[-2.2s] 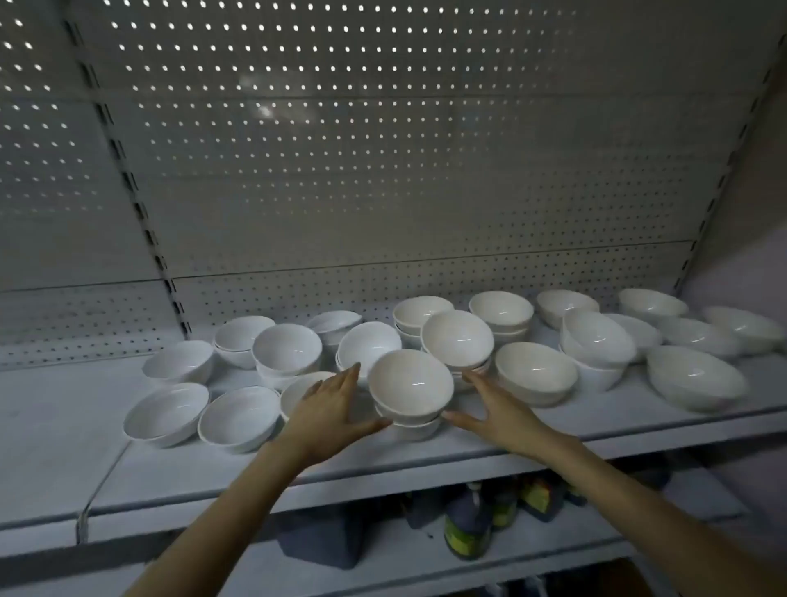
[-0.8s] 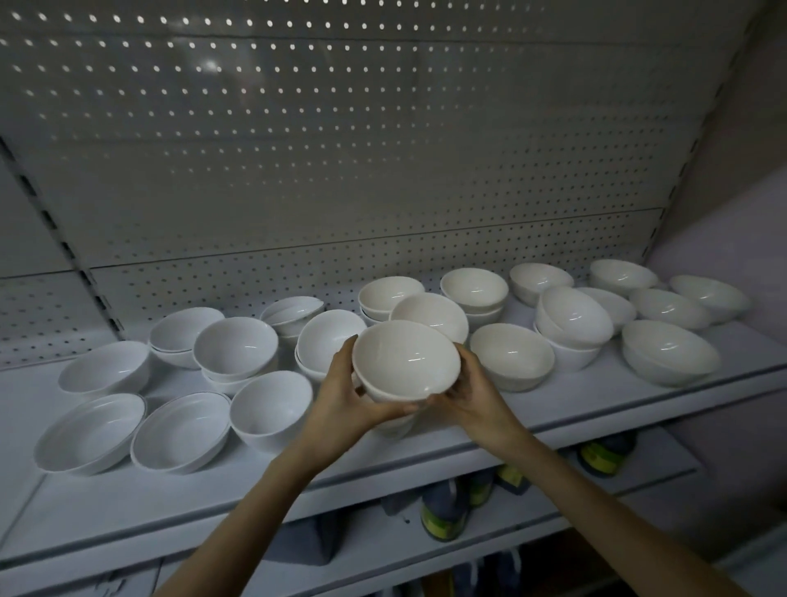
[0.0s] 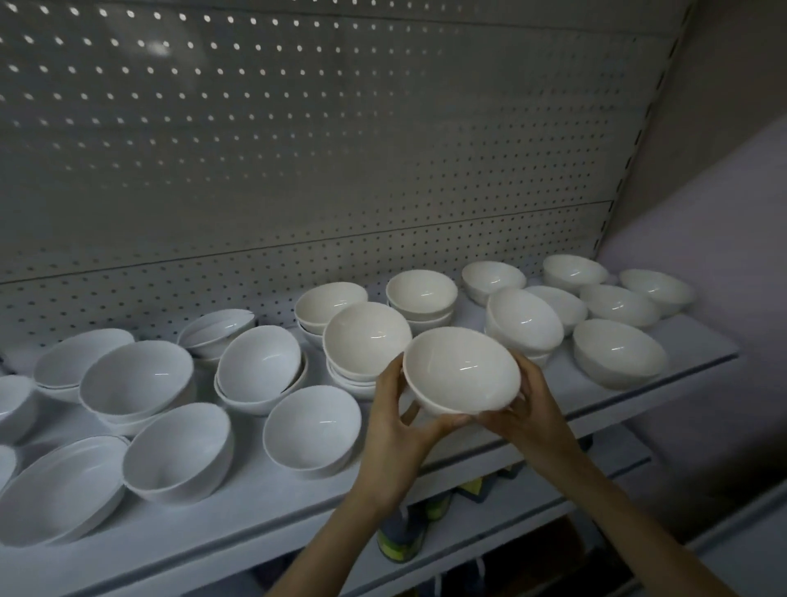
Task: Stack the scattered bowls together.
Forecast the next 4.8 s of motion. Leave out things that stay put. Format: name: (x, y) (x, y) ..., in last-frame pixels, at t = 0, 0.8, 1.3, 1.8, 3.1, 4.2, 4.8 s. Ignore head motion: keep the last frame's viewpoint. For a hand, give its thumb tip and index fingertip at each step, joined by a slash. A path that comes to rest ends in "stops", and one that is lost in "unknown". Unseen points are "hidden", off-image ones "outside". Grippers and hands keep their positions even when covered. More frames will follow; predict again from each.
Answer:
cream ceramic bowl: (461, 372) (481, 339) (473, 346) (469, 349) (480, 345) (483, 372) (478, 379)
cream ceramic bowl: (524, 321) (524, 321) (524, 321) (524, 321) (530, 318) (485, 329) (491, 331)
left hand: (476, 415)/(420, 347) (486, 370)/(435, 327) (476, 377)/(430, 335) (466, 380)/(423, 342) (507, 375)/(445, 335) (504, 374)/(441, 328) (498, 374)/(433, 330)
right hand: (472, 426)/(484, 352) (488, 376)/(495, 324) (481, 386)/(489, 330) (468, 387)/(488, 334) (535, 341)/(532, 335) (500, 358)/(493, 359) (494, 369)/(484, 367)

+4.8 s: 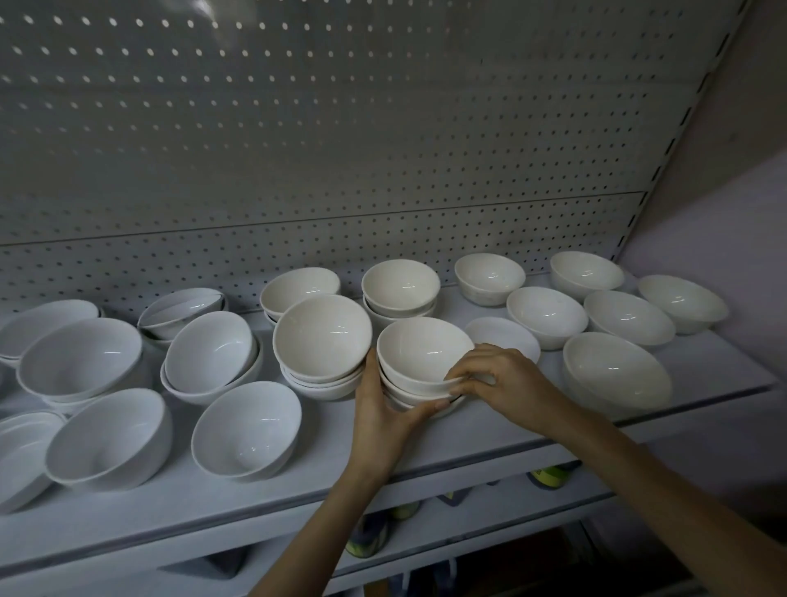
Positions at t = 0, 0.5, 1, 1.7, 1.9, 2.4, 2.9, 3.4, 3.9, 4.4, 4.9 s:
cream ceramic bowl: (424, 354) (424, 354) (425, 356) (426, 356) (427, 392) stops
cream ceramic bowl: (322, 338) (322, 338) (322, 338) (324, 337) (325, 319) (402, 311) (432, 336) (430, 338) (430, 342) (430, 361) (430, 361)
left hand: (451, 395)/(391, 334) (447, 409)/(392, 344) (279, 334)/(266, 311) (279, 332)/(284, 313) (279, 318)/(284, 296) (353, 302)/(355, 286) (412, 364)/(407, 313) (422, 385)/(410, 311) (423, 391)/(404, 316) (406, 325)/(379, 284) (411, 311)/(375, 269)
right hand: (454, 386)/(445, 381) (448, 387)/(445, 384) (437, 390)/(452, 322) (433, 392)/(447, 331) (429, 387)/(457, 316) (407, 370)/(434, 277) (442, 378)/(458, 312) (441, 376)/(453, 315) (444, 380)/(451, 318) (463, 313)/(465, 278) (424, 295)/(445, 258)

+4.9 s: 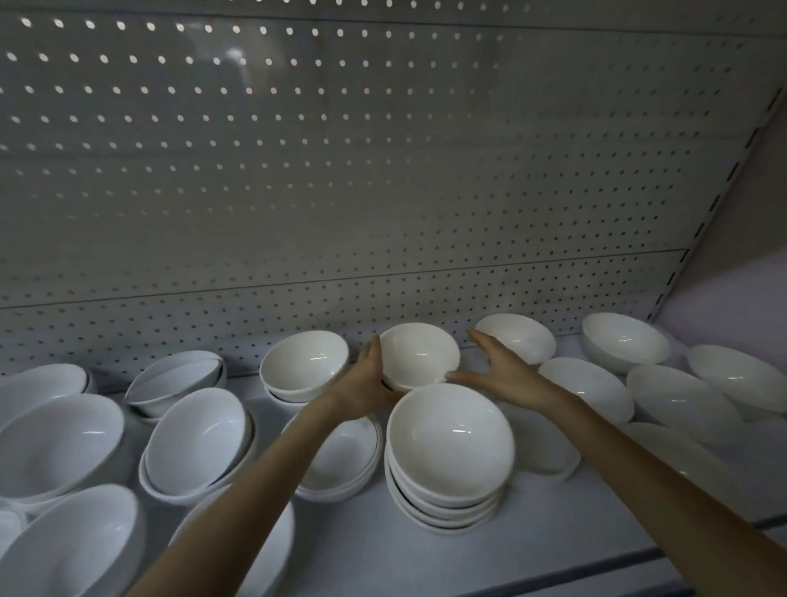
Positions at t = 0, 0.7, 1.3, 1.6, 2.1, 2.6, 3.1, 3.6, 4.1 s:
cream ceramic bowl: (418, 354) (421, 347) (448, 336) (454, 388) (460, 446) (460, 464) (465, 478) (475, 486) (475, 486)
left hand: (428, 395)/(388, 336) (416, 382)/(395, 325) (440, 373)/(407, 304) (435, 419)/(414, 349) (447, 471)/(410, 379) (452, 505)/(415, 397) (456, 515)/(402, 384) (474, 553)/(387, 443) (485, 531)/(404, 434)
right hand: (443, 374)/(466, 326) (433, 382)/(442, 329) (475, 368)/(481, 313) (480, 429)/(476, 350) (479, 479)/(487, 389) (477, 496)/(482, 398) (482, 503)/(485, 402) (525, 476)/(522, 439) (548, 491)/(548, 484)

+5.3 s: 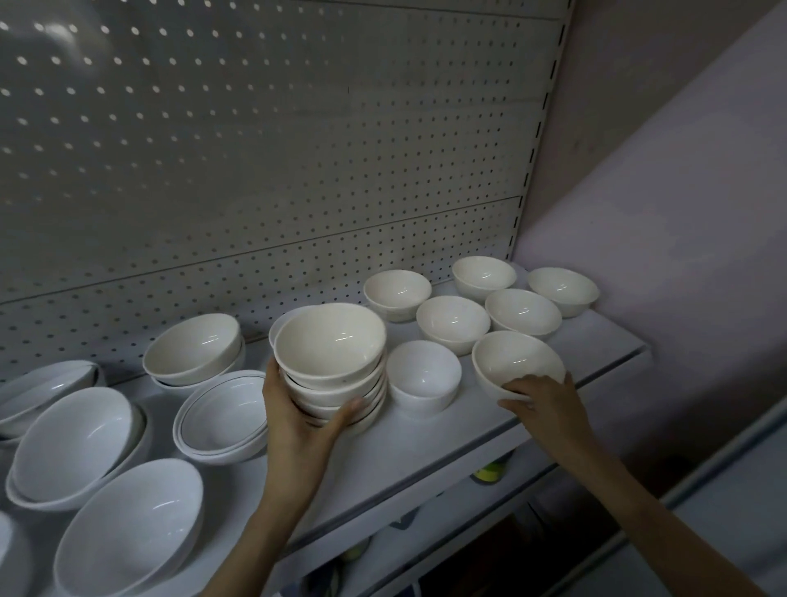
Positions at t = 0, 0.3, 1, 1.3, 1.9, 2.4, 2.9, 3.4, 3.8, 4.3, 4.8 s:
cream ceramic bowl: (518, 366) (520, 366) (461, 301) (379, 280) (322, 331) (325, 333) (325, 332) (326, 330) (346, 318) stops
small white bowl: (423, 374) (423, 374) (423, 374) (423, 374) (423, 374) (423, 374) (423, 374) (423, 374) (423, 374) (414, 383) (444, 377)
left hand: (361, 402)/(296, 341) (353, 386)/(295, 328) (342, 383)/(302, 326) (343, 384)/(301, 326) (345, 386)/(298, 317) (323, 363)/(298, 316) (321, 366)/(293, 316) (310, 353)/(273, 313) (343, 393)/(284, 322) (365, 417)/(283, 329) (383, 406)/(309, 322)
right hand: (500, 404)/(502, 402) (514, 401)/(519, 397) (470, 338)/(478, 330) (400, 321)/(404, 313) (355, 362)/(352, 347) (338, 354)/(352, 299) (343, 364)/(361, 299) (369, 347)/(373, 311) (406, 402)/(412, 380) (430, 403)/(437, 403) (460, 405)/(462, 399)

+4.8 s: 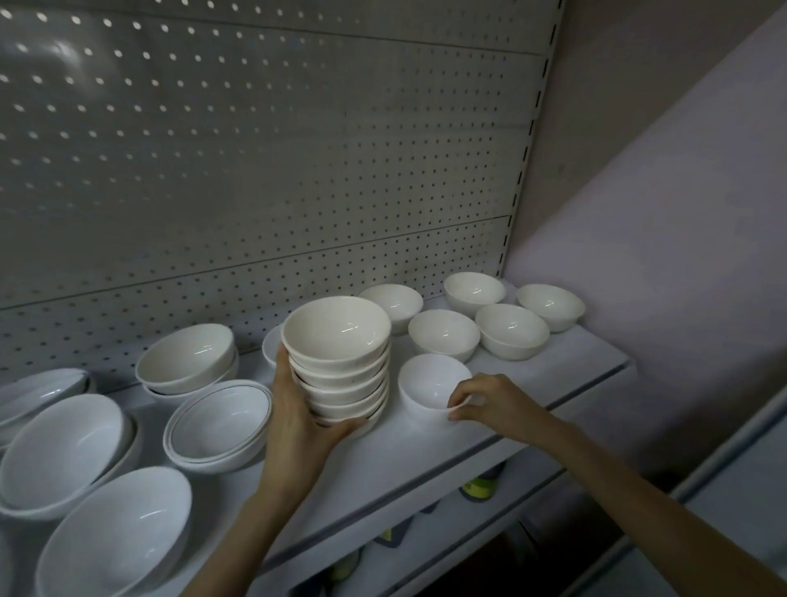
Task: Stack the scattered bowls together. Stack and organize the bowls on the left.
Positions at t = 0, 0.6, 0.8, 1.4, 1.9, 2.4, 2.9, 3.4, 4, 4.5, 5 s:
small white bowl: (434, 386) (437, 387) (439, 388) (433, 425) (322, 464) (299, 465) (307, 461) stops
white ceramic bowl: (114, 535) (114, 535) (114, 535) (114, 535) (114, 535) (114, 535) (108, 544) (118, 537) (113, 543) (13, 570) outside
left hand: (374, 414)/(303, 331) (385, 400)/(314, 321) (386, 394)/(313, 317) (353, 449)/(316, 415) (285, 480)/(282, 449) (220, 547)/(230, 542) (56, 583)/(56, 552) (81, 567)/(82, 526) (62, 594)/(49, 543) outside outside
right hand: (450, 415)/(452, 409) (460, 360)/(458, 352) (451, 373)/(452, 354) (456, 424)/(443, 391) (354, 458)/(341, 427) (296, 443)/(286, 423) (114, 582)/(116, 528) (131, 589)/(140, 583) outside/(139, 474) outside/(69, 506) outside

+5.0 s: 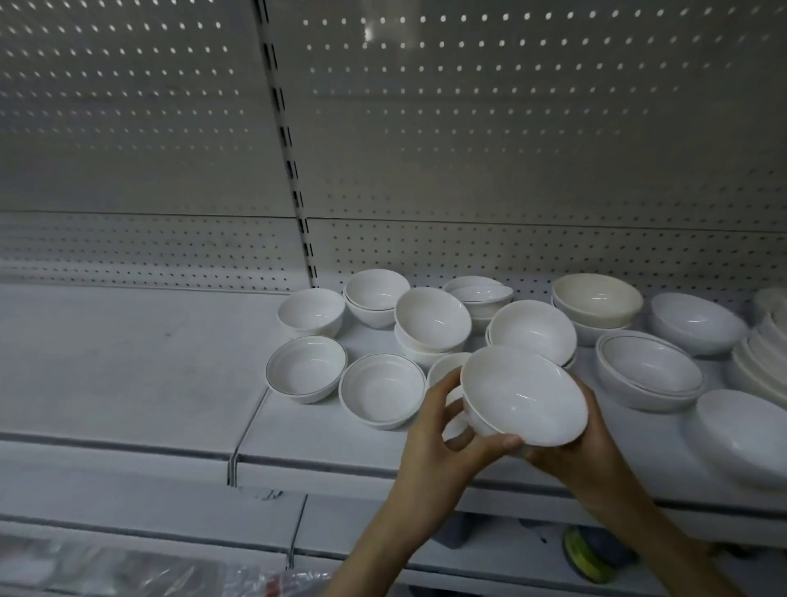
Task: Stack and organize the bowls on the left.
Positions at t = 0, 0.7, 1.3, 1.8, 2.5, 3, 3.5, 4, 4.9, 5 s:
white ceramic bowl: (523, 399) (533, 361) (564, 363) (567, 360) (554, 360) (552, 366) (546, 385) (548, 390) (534, 404) (535, 405)
shallow white bowl: (376, 289) (376, 289) (379, 289) (378, 288) (398, 197) (542, 299) (553, 330) (553, 336) (534, 344) (535, 345)
left hand: (511, 437)/(475, 368) (445, 330)/(459, 320) (375, 314)/(382, 304) (376, 307)/(376, 308) (396, 205)/(398, 200) (521, 335)/(526, 335) (525, 348)/(531, 355) (524, 319)/(509, 275) (506, 363)/(513, 337) (507, 363)/(515, 337)
right hand: (521, 472)/(530, 370) (546, 402)/(542, 332) (563, 415)/(586, 338) (560, 415)/(580, 335) (552, 415)/(566, 334) (555, 390)/(560, 324) (551, 387)/(558, 329) (548, 385)/(566, 325) (550, 408)/(554, 343) (552, 408)/(558, 343)

